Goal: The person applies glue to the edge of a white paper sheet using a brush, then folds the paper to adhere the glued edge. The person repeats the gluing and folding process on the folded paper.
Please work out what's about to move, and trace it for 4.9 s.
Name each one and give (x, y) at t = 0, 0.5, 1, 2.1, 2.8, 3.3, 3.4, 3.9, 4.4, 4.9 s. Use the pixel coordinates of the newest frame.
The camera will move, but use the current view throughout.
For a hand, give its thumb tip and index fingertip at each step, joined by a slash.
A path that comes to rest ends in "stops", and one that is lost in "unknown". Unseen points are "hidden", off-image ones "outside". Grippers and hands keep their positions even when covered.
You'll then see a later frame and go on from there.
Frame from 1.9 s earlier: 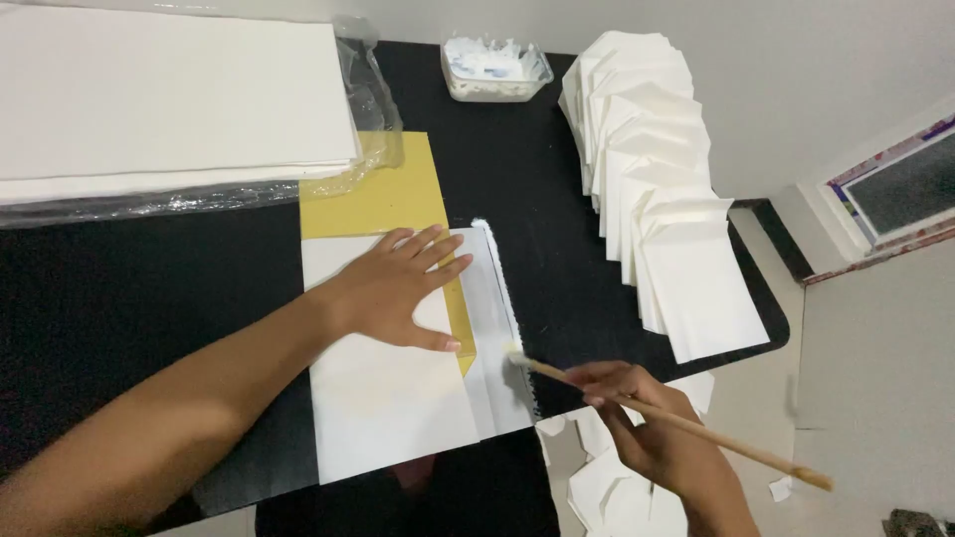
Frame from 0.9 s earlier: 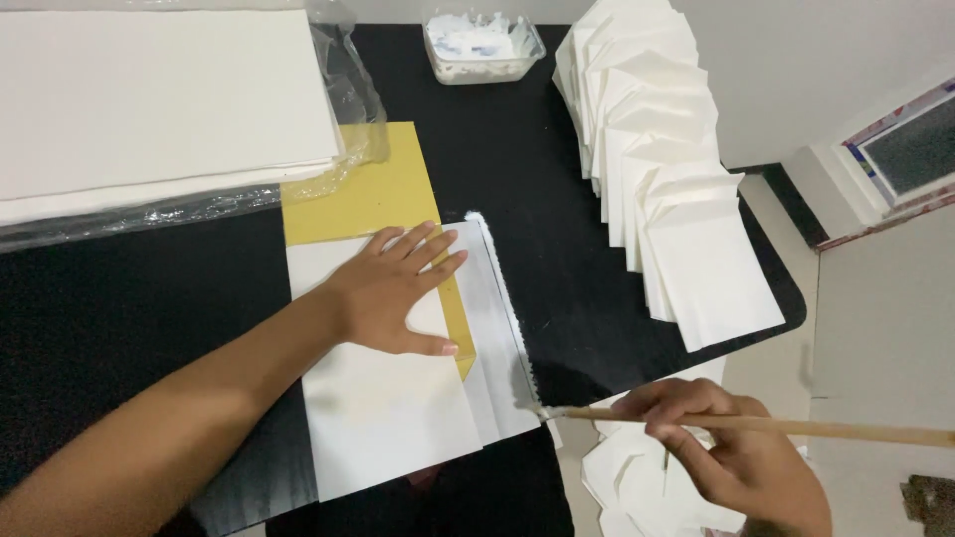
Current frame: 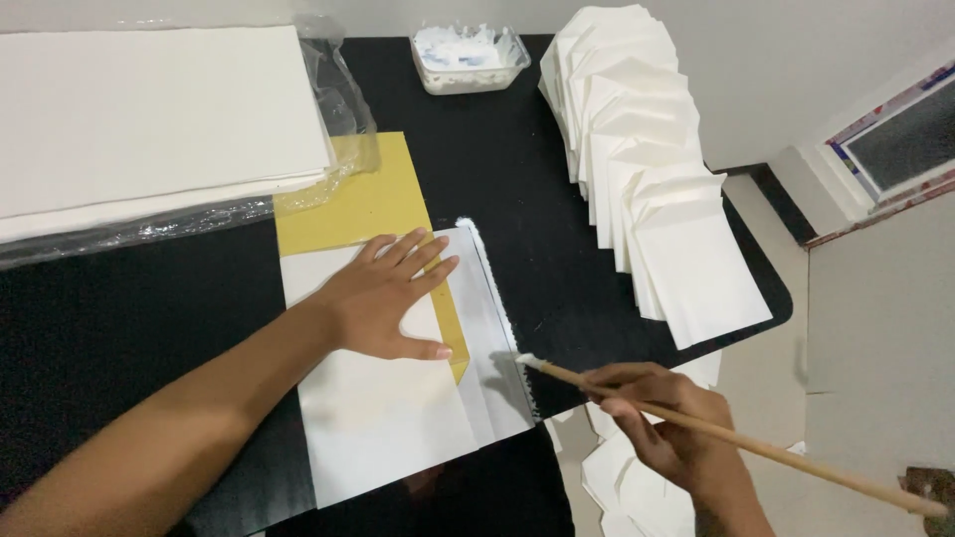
wooden glue brush: (731, 436) (727, 417) (651, 304) (582, 261) (648, 348) (721, 360) (737, 369) (664, 371) (703, 364) (621, 272)
right hand: (603, 407)/(614, 390) (615, 439)/(612, 452) (566, 324)/(577, 322) (525, 244)/(530, 233) (576, 349)/(582, 346) (634, 377)/(622, 362) (640, 361)/(625, 356) (575, 365)/(567, 370) (622, 391)/(612, 401) (553, 289)/(544, 311)

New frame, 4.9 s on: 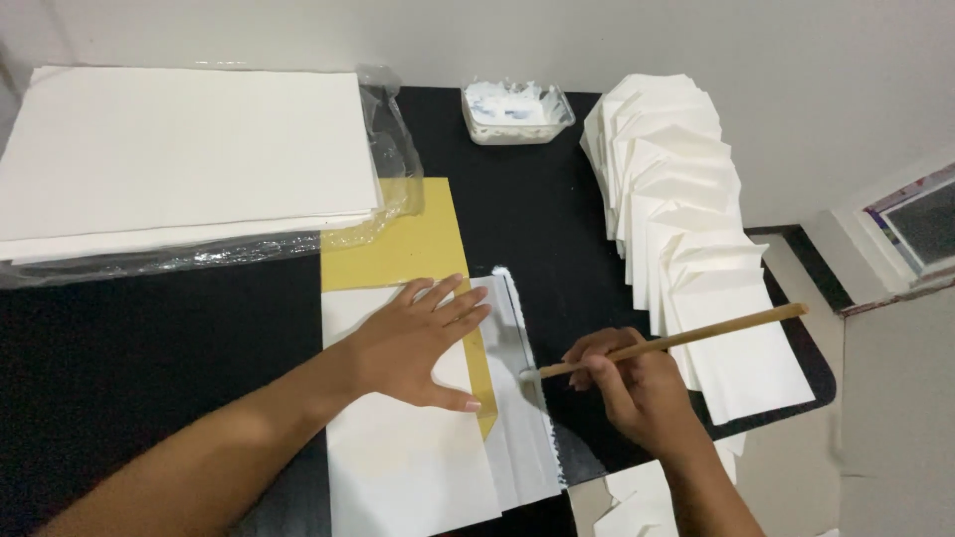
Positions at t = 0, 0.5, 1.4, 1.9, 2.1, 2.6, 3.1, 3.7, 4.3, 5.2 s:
wooden glue brush: (664, 343) (622, 254) (637, 331) (665, 395) (668, 408) (657, 355) (612, 290) (618, 313) (654, 350) (668, 415)
right hand: (592, 353)/(580, 373) (557, 263)/(551, 267) (587, 318)/(574, 330) (614, 411)/(609, 425) (624, 427)/(618, 444) (586, 356)/(579, 357) (555, 276)/(552, 278) (568, 305)/(565, 288) (594, 354)/(588, 327) (626, 451)/(604, 427)

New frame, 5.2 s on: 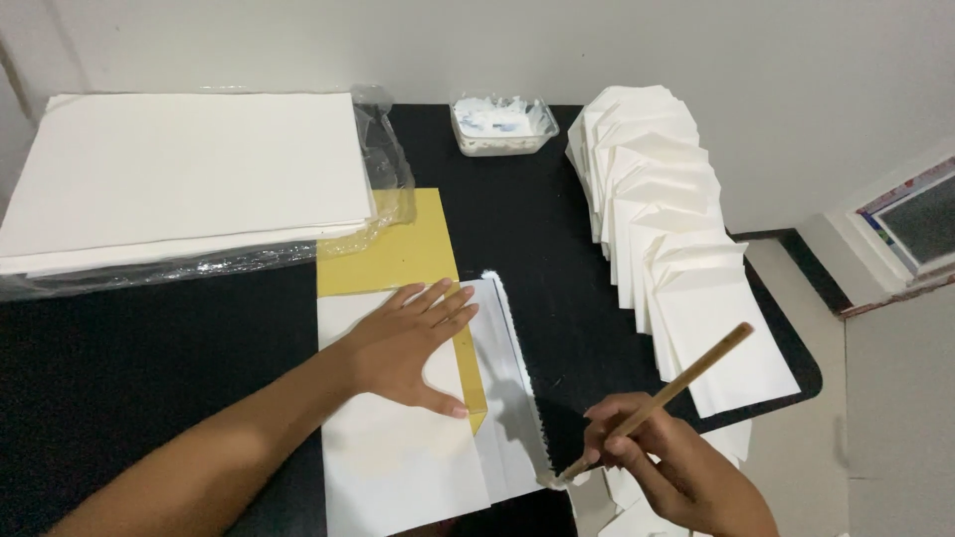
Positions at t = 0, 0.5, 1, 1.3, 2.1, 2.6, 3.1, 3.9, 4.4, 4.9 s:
wooden glue brush: (651, 406) (648, 393) (668, 414) (747, 447) (724, 446) (655, 358) (609, 263) (601, 327) (663, 404) (661, 415)
right hand: (611, 442)/(590, 421) (593, 393)/(574, 386) (625, 438)/(605, 449) (643, 433)/(649, 421) (652, 469)/(649, 455) (582, 371)/(592, 375) (543, 267)/(557, 271) (559, 309)/(547, 317) (606, 399)/(598, 402) (623, 423)/(614, 437)

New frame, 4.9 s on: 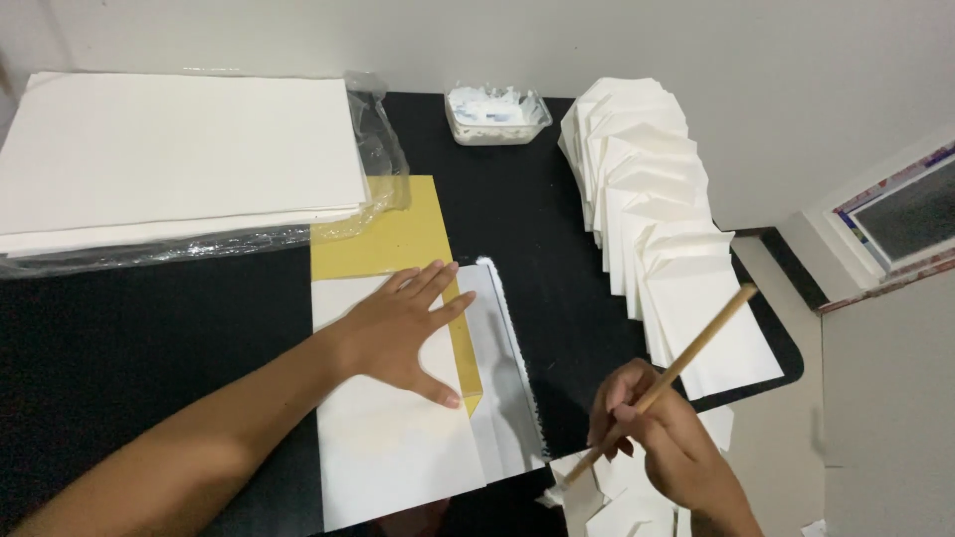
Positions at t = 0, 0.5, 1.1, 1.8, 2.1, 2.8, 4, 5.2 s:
wooden glue brush: (654, 391) (634, 335) (615, 279) (584, 231) (619, 255) (628, 323) (676, 174) (552, 124)
left hand: (458, 405)/(476, 295) (456, 403)/(475, 296) (464, 406)/(469, 298) (461, 405)/(468, 297) (462, 407)/(469, 298) (466, 412)/(470, 300) (458, 403)/(475, 294) (453, 372)/(456, 266)
right hand: (617, 399)/(608, 413) (572, 340)/(567, 345) (556, 286)/(551, 289) (531, 233)/(532, 238) (582, 244)/(568, 244) (585, 319)/(574, 311) (638, 156)/(634, 154) (466, 295)/(468, 260)

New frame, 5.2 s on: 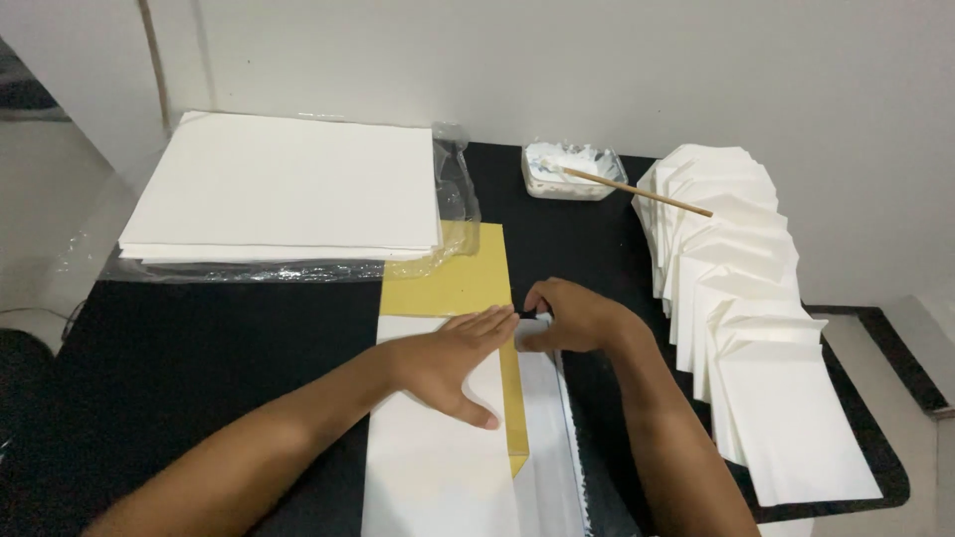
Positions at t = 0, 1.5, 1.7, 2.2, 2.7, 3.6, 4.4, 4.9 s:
left hand: (503, 432)/(517, 320) (463, 389)/(454, 303) (463, 390)/(454, 305) (463, 433)/(463, 328) (463, 440)/(461, 332) (463, 430)/(469, 331) (478, 419)/(487, 342) (478, 422)/(507, 362)
right hand: (523, 350)/(529, 313) (527, 334)/(529, 330) (523, 333)/(529, 334) (516, 334)/(533, 314) (517, 391)/(553, 335) (610, 368)/(549, 352) (591, 375)/(538, 356) (530, 388)/(517, 347)

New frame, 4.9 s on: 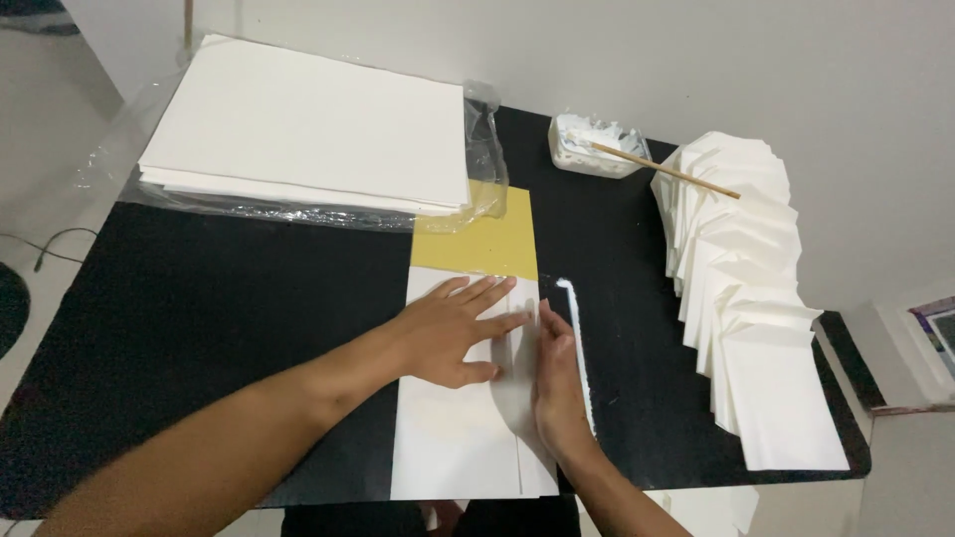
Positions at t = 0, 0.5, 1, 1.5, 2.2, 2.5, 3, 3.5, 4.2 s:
left hand: (503, 372)/(532, 319) (503, 372)/(523, 320) (504, 359)/(522, 320) (503, 354)/(523, 315) (415, 442)/(431, 382) (404, 536)/(432, 387) (450, 487)/(458, 406) (420, 474)/(454, 401) (474, 427)/(469, 409)
right hand: (563, 341)/(543, 306) (536, 407)/(549, 331) (513, 484)/(512, 396) (527, 467)/(506, 413) (541, 458)/(530, 404) (541, 518)/(535, 404) (498, 494)/(509, 419) (509, 459)/(518, 401) (521, 431)/(500, 404)

